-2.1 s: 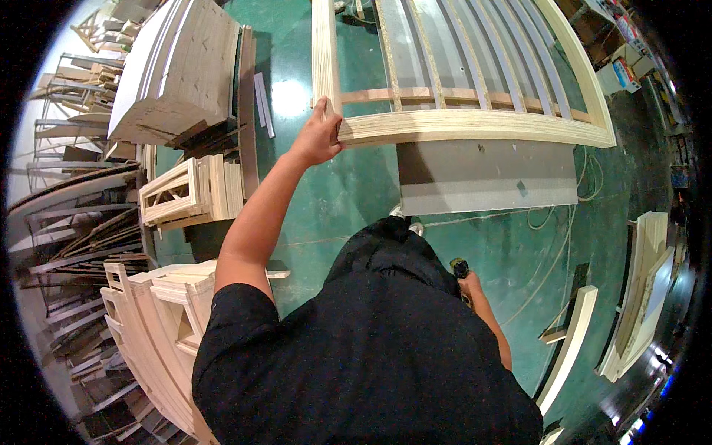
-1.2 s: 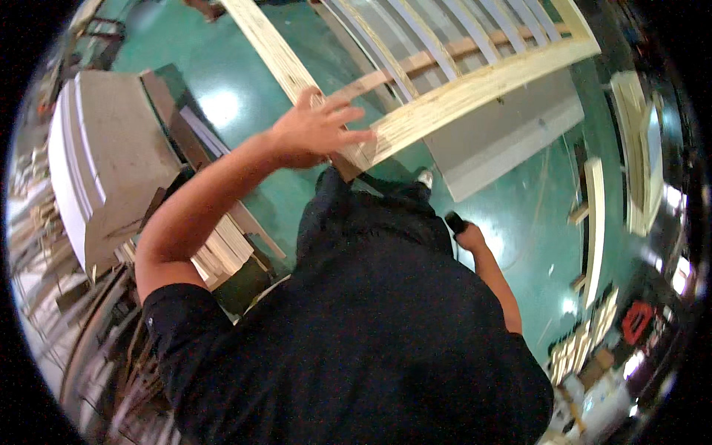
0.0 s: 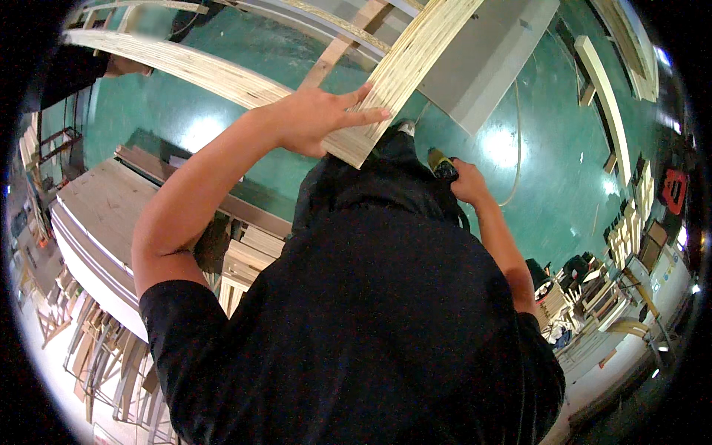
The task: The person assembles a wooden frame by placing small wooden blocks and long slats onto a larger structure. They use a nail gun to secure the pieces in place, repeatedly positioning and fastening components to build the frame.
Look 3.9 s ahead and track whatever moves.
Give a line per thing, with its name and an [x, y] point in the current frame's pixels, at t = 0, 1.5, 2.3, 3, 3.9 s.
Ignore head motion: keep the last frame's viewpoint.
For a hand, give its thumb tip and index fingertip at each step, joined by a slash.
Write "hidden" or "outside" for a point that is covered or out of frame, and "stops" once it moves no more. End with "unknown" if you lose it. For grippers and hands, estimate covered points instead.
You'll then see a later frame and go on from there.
yellow pneumatic nail gun: [443, 168] [415, 166] [400, 161] [393, 152] [398, 154]
left hand: [318, 135]/[391, 114] [327, 140]/[363, 123] [350, 115]/[387, 94] [343, 125]/[384, 95] [349, 120]/[386, 93]
right hand: [452, 179]/[450, 166] [378, 164]/[382, 146] [400, 182]/[400, 150] [392, 176]/[388, 149] [395, 177]/[394, 147]

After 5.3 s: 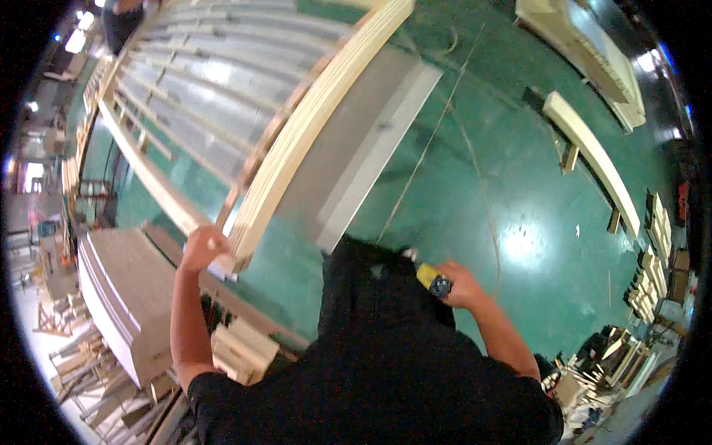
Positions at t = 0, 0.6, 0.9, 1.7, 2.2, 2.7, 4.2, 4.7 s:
yellow pneumatic nail gun: [433, 279] [547, 217] [527, 102] outside outside outside outside outside
left hand: [225, 251]/[221, 244] [349, 59]/[331, 40] [399, 32]/[375, 17] outside outside [307, 0]/[309, 3] outside outside
right hand: [436, 291]/[432, 272] [523, 250]/[525, 247] [550, 215]/[550, 217] outside outside outside outside outside

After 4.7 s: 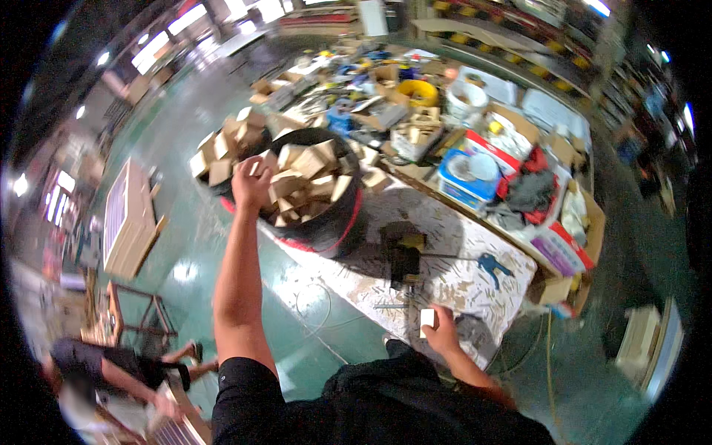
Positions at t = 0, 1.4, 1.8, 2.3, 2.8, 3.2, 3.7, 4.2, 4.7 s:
small plywood block: [427, 319] outside outside outside stops
small plywood block: [258, 167] outside outside outside outside stops
left hand: [268, 169]/[260, 159] outside outside outside outside stops
right hand: [425, 327]/[432, 307] outside outside outside outside stops

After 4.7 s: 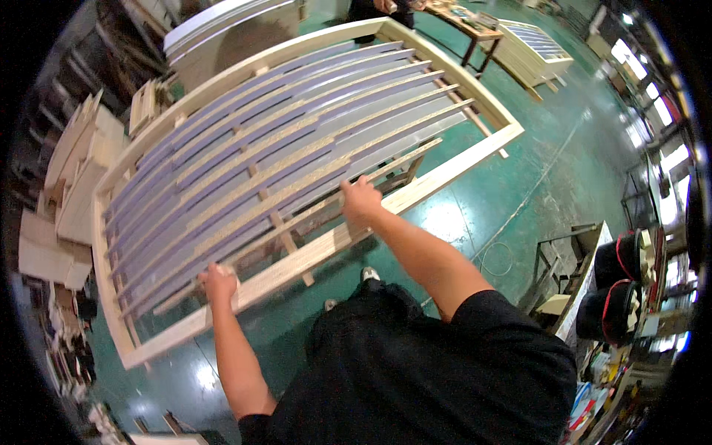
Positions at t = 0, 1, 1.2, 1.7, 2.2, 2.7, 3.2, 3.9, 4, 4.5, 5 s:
yellow pneumatic nail gun: hidden hidden [559, 360] [559, 360] [552, 363] [566, 367] [491, 323] [385, 305] [388, 306] [400, 314] [390, 300]
small plywood block: [228, 275] [227, 253] [203, 271] [212, 272] [221, 273] [221, 273] [221, 273] [235, 287] [236, 287] [235, 285] [225, 279]
left hand: [227, 276]/[212, 265] [226, 251]/[226, 252] [214, 238]/[205, 233] [411, 333]/[409, 323] [300, 381]/[291, 379] [309, 371]/[302, 369] [331, 344]/[326, 340] [240, 267]/[237, 264] [240, 268]/[238, 263] [235, 272]/[230, 267] [234, 286]/[224, 269]
right hand: [345, 207]/[345, 186] [452, 342]/[459, 336] [464, 376]/[464, 377] [519, 376]/[519, 378] [554, 351]/[548, 357] [563, 368]/[558, 367] [491, 321]/[492, 316] [386, 307]/[387, 304] [389, 310]/[390, 308] [397, 316]/[398, 315] [393, 305]/[391, 301]

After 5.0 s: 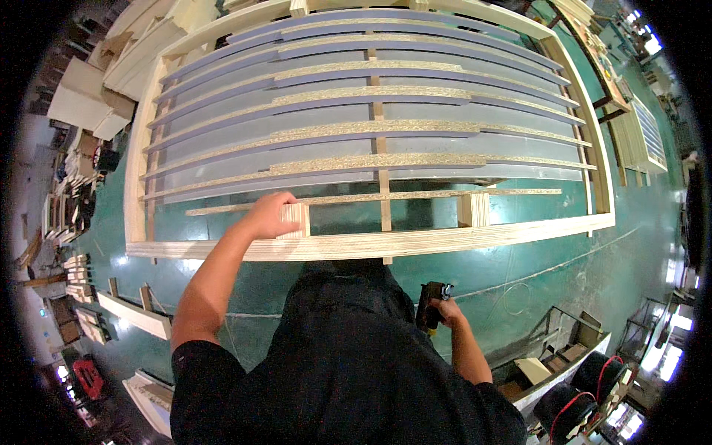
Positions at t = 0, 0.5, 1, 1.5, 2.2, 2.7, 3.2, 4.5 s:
yellow pneumatic nail gun: [434, 300] [433, 294] [408, 290] [405, 283] [394, 281] [348, 267] [338, 264] [285, 242]
small plywood block: [294, 219] [295, 221] [244, 224] [244, 224] [244, 224] [264, 220] [268, 221] [247, 222]
left hand: [299, 230]/[292, 203] [291, 268]/[295, 202] [196, 248]/[187, 213] [144, 250]/[144, 233] [275, 266]/[282, 228] [274, 264]/[286, 226] [273, 266]/[285, 225] [280, 265]/[292, 226]
right hand: [429, 302]/[430, 297] [429, 305]/[431, 283] [407, 301]/[405, 283] [409, 298]/[403, 276] [395, 304]/[393, 286] [349, 296]/[374, 260] [347, 289]/[355, 264] [307, 262]/[302, 235]

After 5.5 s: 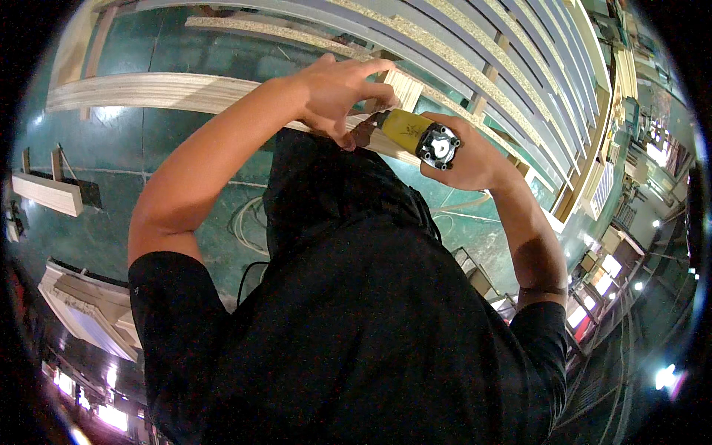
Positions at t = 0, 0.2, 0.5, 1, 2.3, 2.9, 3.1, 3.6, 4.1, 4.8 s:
yellow pneumatic nail gun: [416, 136] [416, 135] [415, 139] [425, 146] [528, 213] [527, 203] stops
small plywood block: [403, 89] [403, 89] [403, 90] [402, 90] [418, 107] stops
left hand: [342, 139]/[390, 102] [340, 140]/[391, 101] [340, 141]/[391, 99] [342, 137]/[390, 96] [494, 198]/[530, 174] [486, 196]/[519, 174] stops
right hand: [421, 170]/[417, 125] [420, 171]/[416, 126] [419, 172]/[414, 127] [427, 174]/[421, 136] [528, 229]/[530, 207] [527, 221]/[526, 195] [526, 221]/[525, 192] [525, 222]/[525, 193] [528, 224]/[526, 195] [526, 218]/[526, 190]

